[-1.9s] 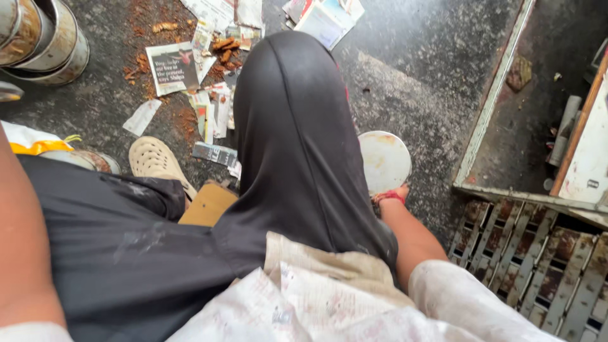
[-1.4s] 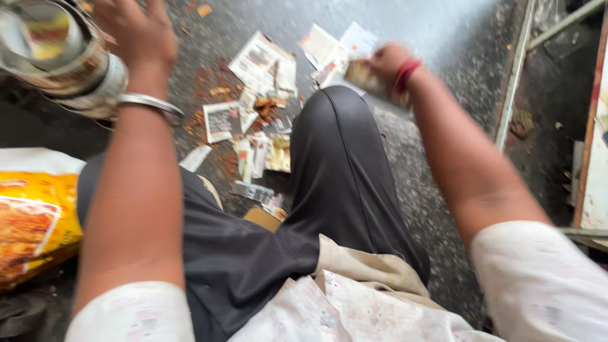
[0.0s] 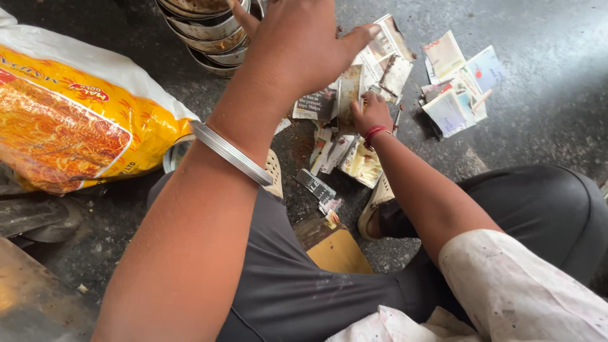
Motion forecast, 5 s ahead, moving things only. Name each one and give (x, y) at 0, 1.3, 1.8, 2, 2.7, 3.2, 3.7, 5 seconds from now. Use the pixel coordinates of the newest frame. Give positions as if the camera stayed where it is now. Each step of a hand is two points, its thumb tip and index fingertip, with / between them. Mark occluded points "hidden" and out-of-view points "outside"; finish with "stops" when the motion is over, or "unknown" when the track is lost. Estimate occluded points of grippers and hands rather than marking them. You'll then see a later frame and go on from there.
round metal cake tin: (351, 97) (510, 6) (498, 21) (496, 35) (503, 36) (505, 40) (511, 44) (511, 47)
left hand: (367, 38)/outside (420, 15)/outside (444, 27)/(434, 31) (449, 26)/(442, 40) (462, 40)/(450, 46) (457, 40)/(447, 49) (463, 48)/(450, 51) (450, 52)/(444, 47)
right hand: (349, 94)/(362, 83) outside (572, 5)/outside (574, 6)/outside (573, 12)/outside (580, 10)/outside (591, 7)/outside (596, 9)/outside

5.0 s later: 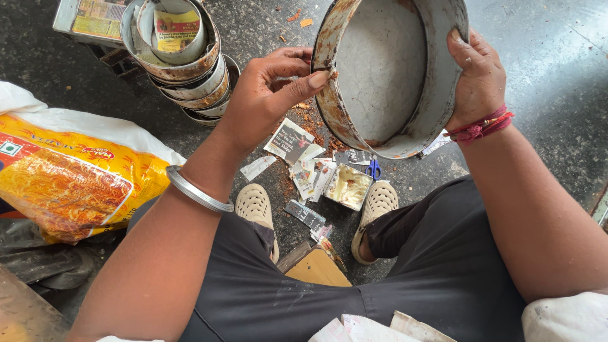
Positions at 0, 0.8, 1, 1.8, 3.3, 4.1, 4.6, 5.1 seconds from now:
round metal cake tin: (389, 71) (394, 66) (393, 67) (398, 65) (396, 66) (396, 65) (394, 64) (410, 58)
left hand: (320, 83)/(329, 80) (321, 84)/(330, 77) (319, 83)/(329, 77) (311, 85)/(325, 79) (311, 88)/(322, 82) (304, 83)/(314, 77) (306, 82)/(314, 74) (282, 57)/(280, 47)
right hand: (455, 33)/(437, 17) (460, 31)/(445, 16) (462, 30)/(446, 18) (470, 29)/(459, 11) (470, 27)/(458, 27) (475, 30)/(467, 42) (473, 30)/(465, 34) (496, 30)/(493, 40)

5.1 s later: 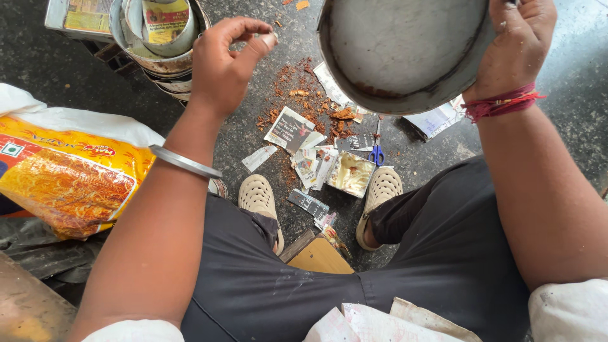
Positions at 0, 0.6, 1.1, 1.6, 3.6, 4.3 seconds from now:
round metal cake tin: (407, 36) (418, 34) (417, 39) (414, 40) (279, 110) hidden
folded newspaper piece: (333, 85) (333, 85) (333, 85) (333, 85) (370, 94) (346, 80)
left hand: (269, 42)/(268, 32) (260, 44)/(263, 44) (252, 39)/(265, 52) (263, 61)/(252, 23) (276, 94)/(248, 111) unknown
right hand: outside/(494, 10) outside/(510, 16) outside/(508, 15) (509, 18)/(524, 18) (373, 118)/(384, 69) (379, 93)/(368, 51)

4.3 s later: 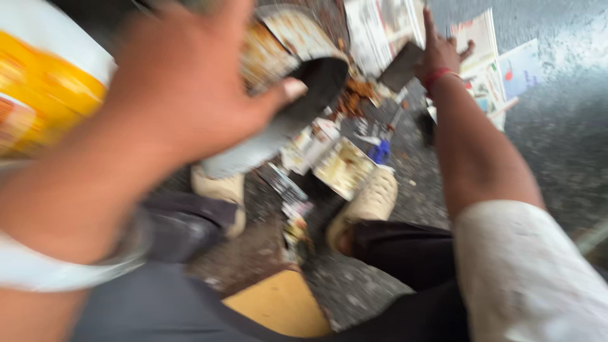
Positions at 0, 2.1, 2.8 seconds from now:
round metal cake tin: hidden (274, 184) (277, 130)
flat metal scraper: (401, 66) (299, 221) (297, 186)
right hand: (415, 67)/(431, 0) (292, 217)/(308, 202) (287, 177)/(273, 147)

